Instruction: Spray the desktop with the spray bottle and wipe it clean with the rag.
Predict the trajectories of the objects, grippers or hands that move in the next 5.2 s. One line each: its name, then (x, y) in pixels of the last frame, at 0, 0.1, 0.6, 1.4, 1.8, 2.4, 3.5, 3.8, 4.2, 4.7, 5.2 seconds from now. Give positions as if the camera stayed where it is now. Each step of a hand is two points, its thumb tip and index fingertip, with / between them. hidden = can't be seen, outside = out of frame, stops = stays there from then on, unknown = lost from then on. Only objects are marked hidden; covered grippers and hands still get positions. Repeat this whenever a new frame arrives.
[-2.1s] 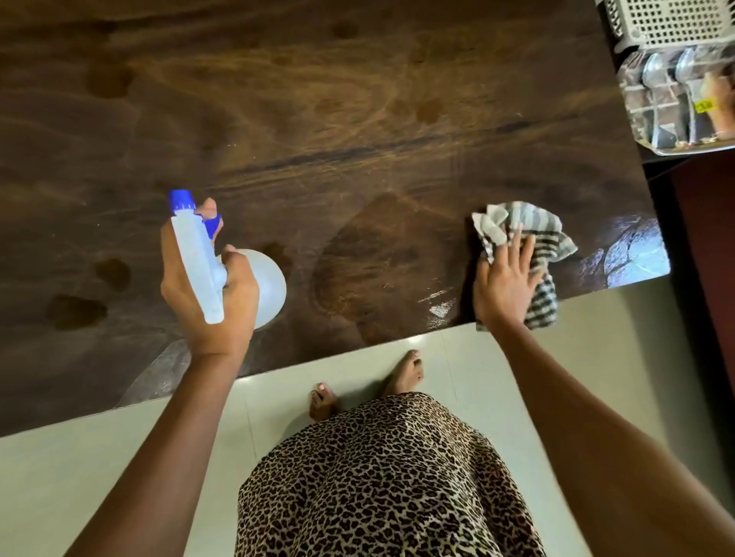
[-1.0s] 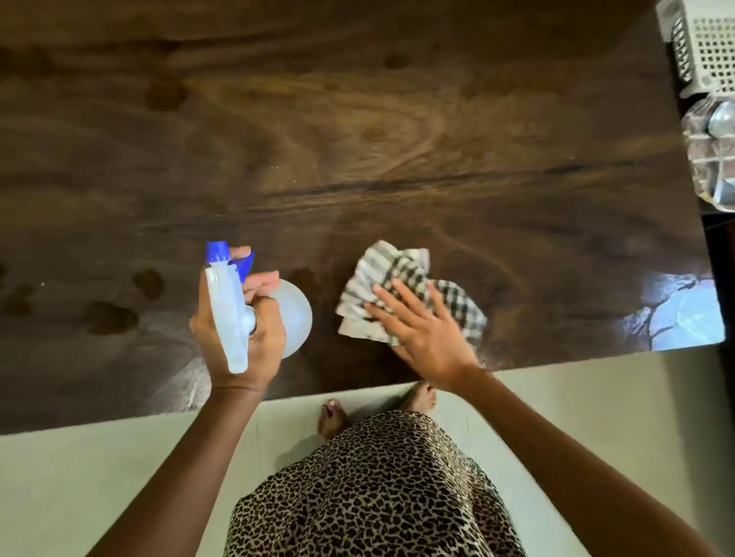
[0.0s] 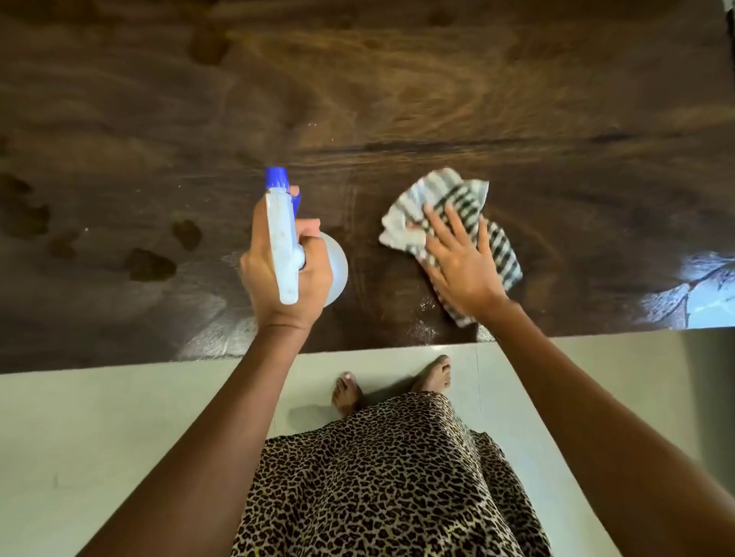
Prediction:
white spray bottle with blue nozzle: (301, 255) (299, 255) (299, 254) (301, 255) (283, 166) (281, 130) (359, 153) (366, 155) (323, 154) (320, 125) (332, 71)
black and white checkered rag: (450, 235) (435, 223) (486, 296) (368, 176) (522, 161) (514, 179) (557, 119) (555, 123) (539, 109) (524, 87) (518, 76)
left hand: (299, 230)/(300, 205) (300, 226)/(291, 198) (306, 227)/(286, 197) (304, 229)/(292, 178) (282, 137)/(257, 72) (280, 105)/(255, 62) (398, 106)/(417, 101) (412, 106)/(417, 109) (355, 85)/(362, 76) (361, 57)/(367, 44) outside
right hand: (416, 254)/(413, 219) (400, 241)/(403, 203) (450, 305)/(451, 267) (343, 202)/(333, 161) (486, 163)/(495, 142) (491, 198)/(488, 156) (546, 144)/(552, 87) (539, 145)/(550, 98) (522, 131)/(531, 81) (507, 112)/(517, 59) (497, 96)/(511, 46)

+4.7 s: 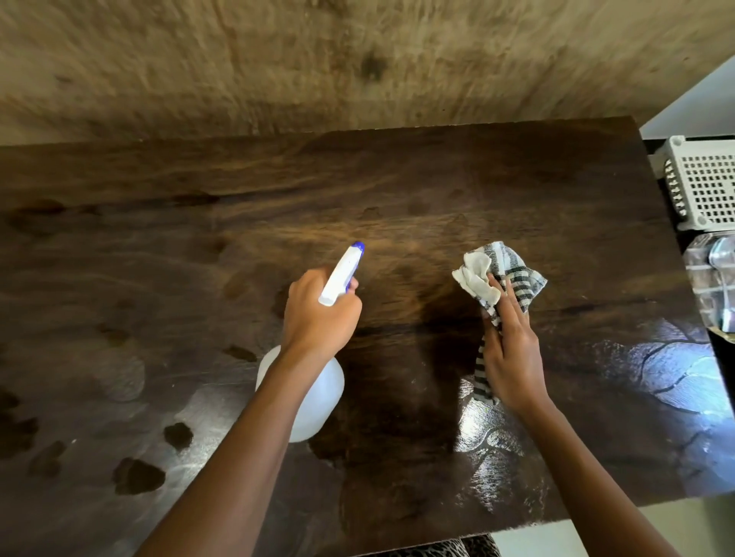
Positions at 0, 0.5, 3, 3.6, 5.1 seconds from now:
white spray bottle with blue nozzle: (314, 362) (324, 317) (290, 153) (264, 184) (264, 190)
black and white checkered rag: (498, 296) (492, 286) (467, 159) (408, 255) (383, 283)
left hand: (350, 294)/(355, 283) (360, 241)/(353, 239) (295, 134)/(272, 120) (267, 173)/(238, 123) (267, 172)/(243, 132)
right hand: (485, 315)/(489, 273) (475, 300)/(483, 260) (433, 168)/(438, 151) (388, 296)/(373, 259) (360, 322)/(353, 282)

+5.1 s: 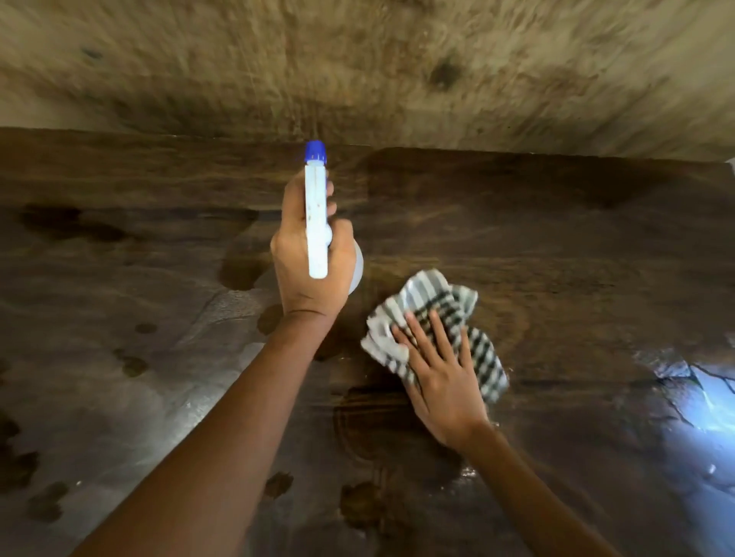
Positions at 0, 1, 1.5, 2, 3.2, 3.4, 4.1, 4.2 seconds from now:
white spray bottle with blue nozzle: (327, 237) (258, 379) outside outside outside outside outside outside
black and white checkered rag: (434, 335) (431, 474) (413, 455) (433, 510) outside outside outside outside
left hand: (333, 213)/(314, 167) (267, 361)/(265, 306) (243, 535)/(254, 503) outside outside outside outside outside
right hand: (404, 377)/(399, 328) (393, 500)/(396, 443) (375, 488)/(383, 433) (400, 522)/(407, 473) outside outside outside outside

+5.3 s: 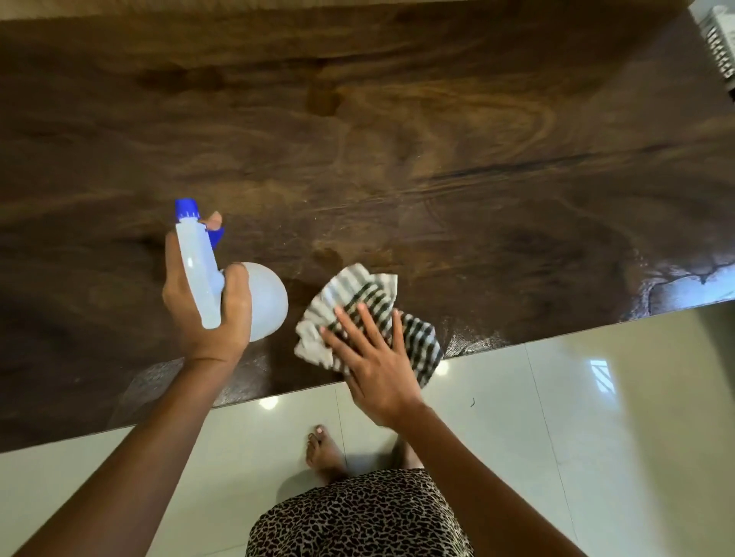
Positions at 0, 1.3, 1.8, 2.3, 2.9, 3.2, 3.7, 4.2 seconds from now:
white spray bottle with blue nozzle: (227, 285) (227, 283) (228, 281) (233, 276) (189, 299) (191, 308) (190, 315) (183, 184)
black and white checkered rag: (365, 325) (377, 197) (466, 184) (365, 291) (339, 299) (442, 320) (356, 341) (311, 204)
left hand: (231, 258)/(178, 231) (233, 256)/(219, 242) (234, 261)/(218, 243) (231, 253)/(223, 237) (189, 273)/(159, 235) (194, 284)/(173, 249) (195, 290)/(176, 247) (189, 163)/(161, 125)
right hand: (339, 366)/(322, 325) (340, 228)/(337, 194) (427, 187)/(434, 175) (354, 340)/(334, 297) (314, 344)/(307, 303) (419, 337)/(419, 297) (325, 370)/(322, 328) (284, 229)/(280, 194)

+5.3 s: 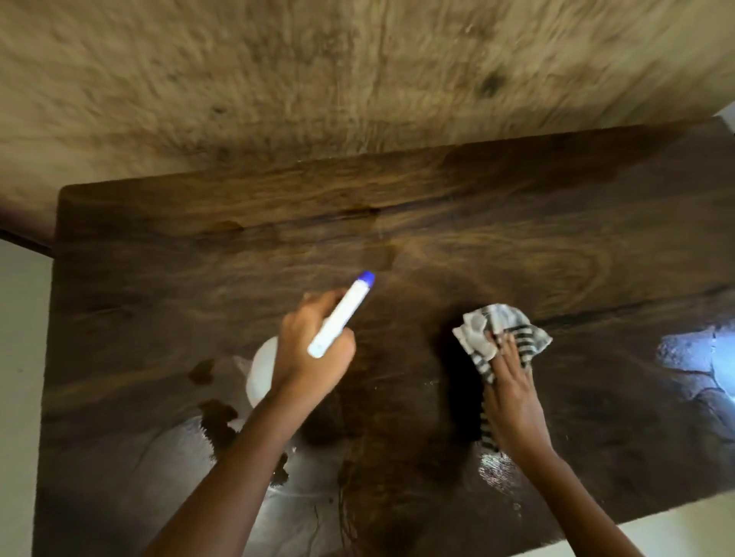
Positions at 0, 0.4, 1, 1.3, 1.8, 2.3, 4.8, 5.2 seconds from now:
white spray bottle with blue nozzle: (299, 350) (317, 388) (275, 418) (264, 412) (278, 364) (261, 221) (269, 205) (271, 195)
black and white checkered rag: (500, 350) (492, 341) (453, 341) (447, 337) (442, 327) (483, 283) (393, 179) (339, 176)
left hand: (340, 326)/(354, 304) (362, 323)/(362, 334) (303, 331)/(301, 329) (300, 331)/(305, 320) (321, 278)/(308, 278) (269, 204)/(269, 173) (271, 189)/(248, 161) (274, 182)/(258, 151)
right hand: (486, 370)/(487, 331) (477, 364)/(483, 315) (435, 367)/(442, 319) (429, 363)/(435, 314) (420, 347)/(429, 299) (454, 275)/(474, 256) (365, 204)/(361, 173) (311, 196)/(307, 169)

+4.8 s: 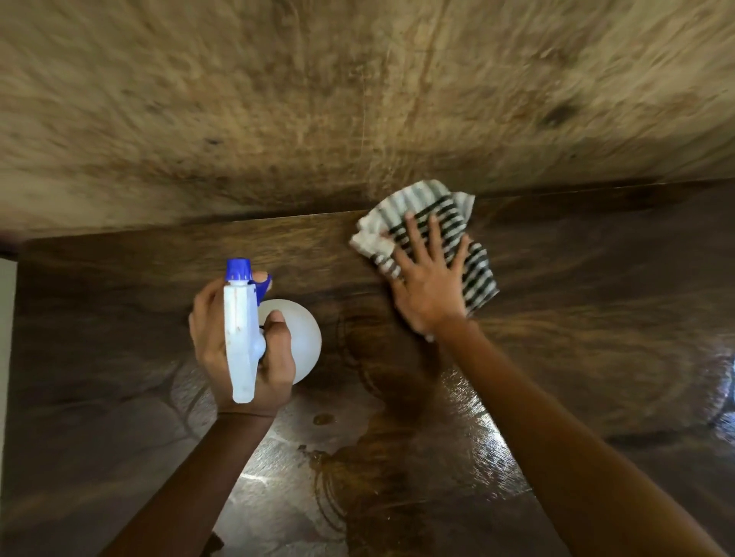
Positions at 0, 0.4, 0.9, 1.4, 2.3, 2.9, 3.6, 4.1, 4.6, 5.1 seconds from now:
white spray bottle with blue nozzle: (264, 338) (266, 331) (183, 487) (170, 504) (171, 476) outside outside outside outside outside
black and white checkered rag: (425, 247) (358, 238) (405, 443) (369, 364) (371, 457) (374, 509) outside outside outside outside
left hand: (268, 309)/(236, 279) (271, 306)/(249, 278) (189, 440)/(146, 425) (172, 467)/(131, 442) (170, 452)/(134, 407) outside outside outside outside outside
right hand: (388, 276)/(385, 235) (323, 264)/(319, 226) (384, 495)/(359, 444) (346, 413)/(336, 366) (348, 511)/(338, 452) (341, 548)/(344, 490) outside outside outside outside

